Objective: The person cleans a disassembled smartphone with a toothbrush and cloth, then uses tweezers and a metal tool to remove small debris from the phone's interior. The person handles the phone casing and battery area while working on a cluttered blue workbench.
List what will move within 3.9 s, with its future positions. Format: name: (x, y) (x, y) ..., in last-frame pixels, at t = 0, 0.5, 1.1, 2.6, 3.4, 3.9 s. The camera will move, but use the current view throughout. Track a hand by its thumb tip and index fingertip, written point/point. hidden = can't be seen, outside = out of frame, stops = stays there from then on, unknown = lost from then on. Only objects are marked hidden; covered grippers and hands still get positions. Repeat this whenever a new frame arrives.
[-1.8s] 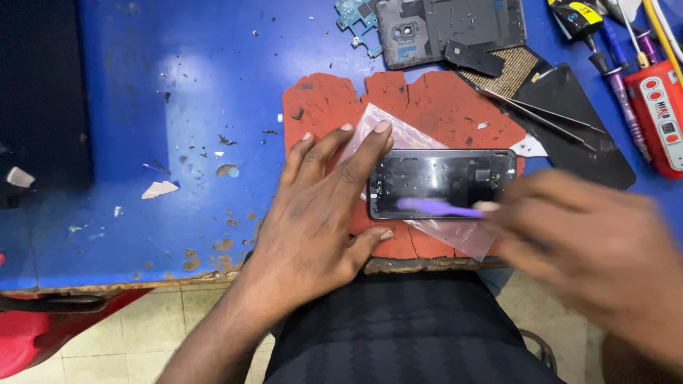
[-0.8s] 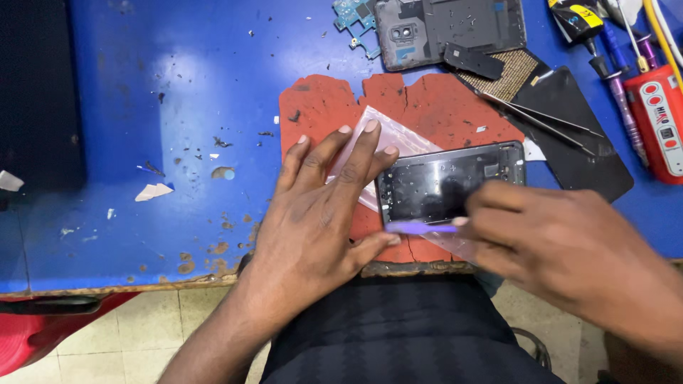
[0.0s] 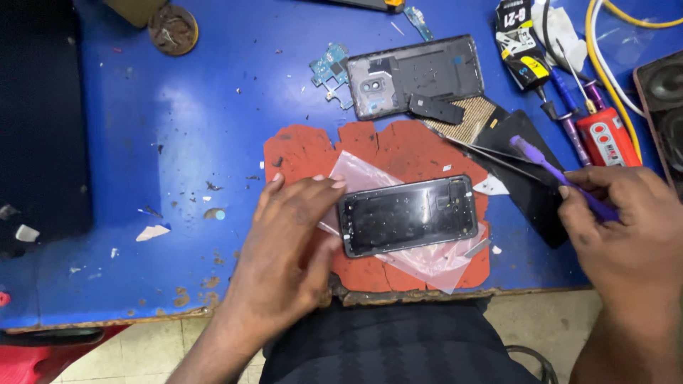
purple toothbrush: (566, 181) (574, 177) (574, 177) (574, 177) (533, 154) (542, 165)
black phone frame with glossy interior: (408, 215) (421, 220) (411, 222) (577, 20) (576, 31) (576, 31)
clear plastic bag: (397, 222) (403, 226) (410, 231) (579, 16) (578, 55) (578, 55)
left hand: (333, 238)/(339, 181) (341, 190)/(352, 161) (352, 176)/(365, 163) (349, 107)/(353, 93) (392, 82)/(391, 68) (400, 63)/(403, 55)
right hand: (566, 188)/(580, 185) (442, 256)/(433, 192) (420, 237)/(427, 172) (617, 14)/outside (552, 148)/(561, 147) (564, 143)/(568, 139)

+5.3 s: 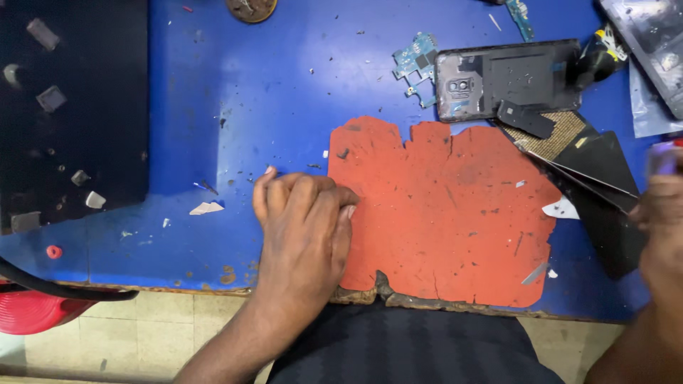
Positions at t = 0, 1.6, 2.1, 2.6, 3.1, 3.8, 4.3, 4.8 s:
purple toothbrush: (664, 165) hidden (448, 217) (448, 222) (456, 221) (455, 218) (451, 226) (452, 224)
left hand: (347, 213)/(353, 198) (342, 243)/(343, 215) (352, 258)/(351, 217) (350, 256)/(353, 218) (346, 249)/(349, 213) (353, 259)/(358, 212) (351, 256)/(354, 216) (351, 261)/(347, 221)
right hand: (604, 191)/(619, 179) (325, 8)/outside (411, 229)/(398, 208) (408, 231)/(389, 205) (417, 235)/(402, 208) (413, 221)/(403, 206) (406, 236)/(396, 209) (417, 234)/(406, 210)

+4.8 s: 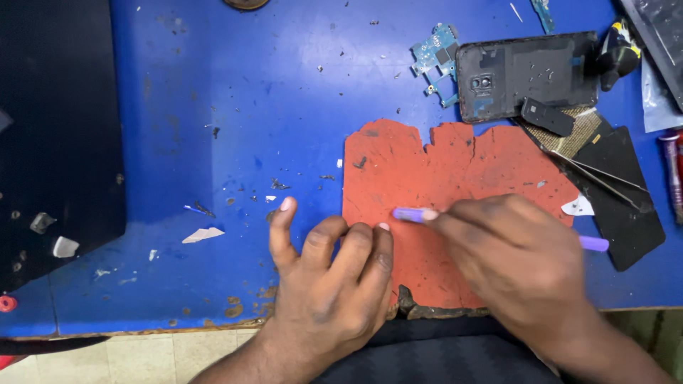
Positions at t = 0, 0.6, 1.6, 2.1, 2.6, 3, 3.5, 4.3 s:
purple toothbrush: (499, 229) (526, 242) (534, 259) (533, 259) (533, 257) (530, 252) (532, 236) (517, 264)
left hand: (384, 269)/(380, 228) (377, 263)/(377, 231) (380, 262)/(387, 232) (380, 266)/(389, 230) (381, 267)/(390, 229) (383, 260)/(392, 228) (378, 259)/(394, 227) (427, 251)/(440, 233)
right hand: (455, 238)/(447, 215) (486, 241)/(479, 218) (471, 254)/(467, 229) (474, 258)/(465, 227) (473, 255)/(463, 224) (473, 255)/(466, 224) (500, 227)/(493, 204) (481, 253)/(470, 230)

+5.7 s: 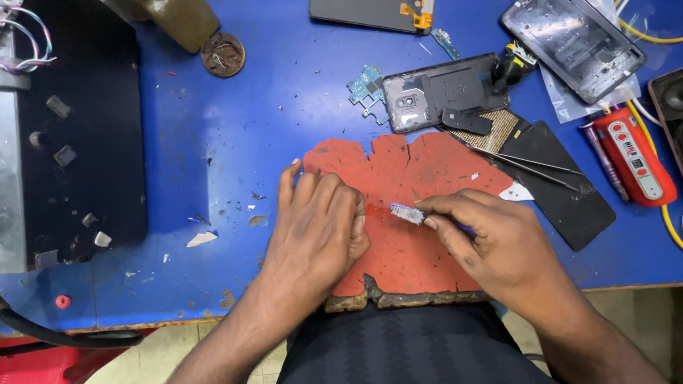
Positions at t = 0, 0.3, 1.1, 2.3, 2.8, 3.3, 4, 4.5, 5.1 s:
purple toothbrush: (465, 228) (470, 225) (449, 189) (496, 176) (589, 175) (597, 171) stops
black phone frame with glossy interior: (573, 44) (573, 44) (573, 44) (573, 44) (573, 44) (582, 22) (420, 251) (409, 244) (395, 255)
left hand: (356, 217)/(353, 207) (343, 202)/(341, 190) (323, 229)/(333, 195) (334, 192)/(342, 173) (337, 167)/(362, 153) (332, 138)/(334, 132) (303, 142)/(283, 150) (249, 180)/(258, 173) (307, 135)/(294, 122)
right hand: (433, 223)/(426, 204) (438, 219)/(428, 199) (405, 201)/(389, 183) (465, 167)/(462, 151) (574, 152)/(588, 138) (558, 72)/outside (440, 286)/(422, 219) (456, 255)/(449, 226) (534, 77)/(525, 53)

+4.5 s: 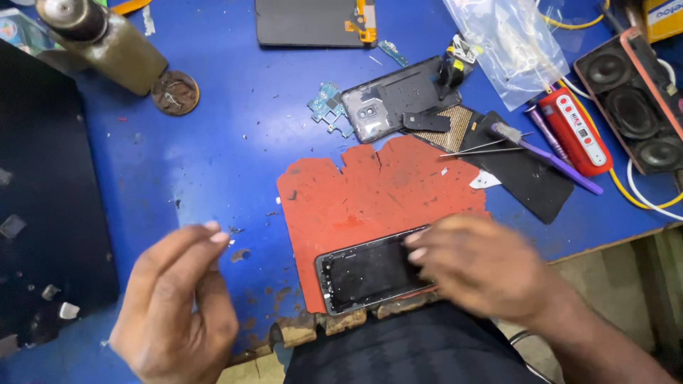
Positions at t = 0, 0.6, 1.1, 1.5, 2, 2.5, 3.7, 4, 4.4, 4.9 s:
black, white and yellow glue tube: (458, 58) (451, 76) (424, 123) (395, 174) (317, 169) (349, 186) (382, 239) (360, 254) (383, 238) (450, 192)
small black glue cap: (443, 91) (437, 98) hidden hidden hidden (281, 208) (286, 227) hidden hidden hidden
left hand: (207, 241)/(214, 232) (256, 186)/(239, 177) (274, 187)/(273, 162) (330, 232)/(341, 219) (270, 186)/(265, 161) (302, 222)/(291, 176) (311, 224)/(313, 215) (308, 239)/(308, 226) (312, 232)/(307, 225) (237, 191)/(242, 191)
right hand: (432, 266)/(418, 240) (465, 84)/(452, 65) (488, 73)/(486, 65) (394, 155)/(383, 151) (391, 142)/(376, 110) (357, 192)/(352, 173) (367, 245)/(367, 226) (351, 262)/(337, 254) (371, 249)/(369, 226) (441, 214)/(452, 178)

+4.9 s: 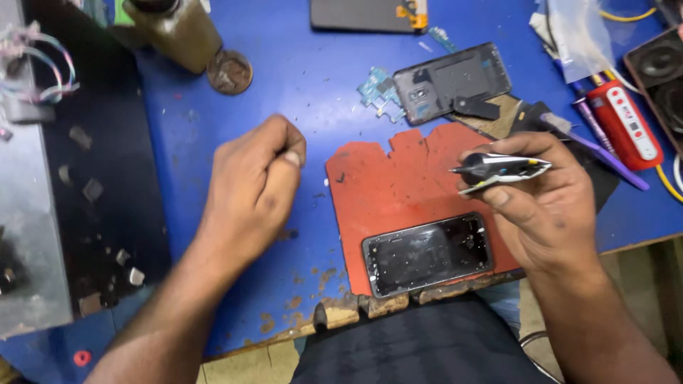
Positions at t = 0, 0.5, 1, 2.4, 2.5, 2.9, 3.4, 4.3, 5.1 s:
black, white and yellow glue tube: (502, 171) (418, 270) (405, 275) (400, 270) stops
left hand: (287, 155)/(290, 157) (277, 131)/(257, 128) (249, 141)/(257, 116) (287, 149)/(270, 138) (285, 153)/(271, 134) (253, 150)/(265, 135) (255, 145)/(264, 142) (261, 147)/(266, 146) (263, 148)/(265, 148)
right hand: (491, 192)/(504, 157) (411, 280)/(411, 253) (396, 280)/(393, 256) stops

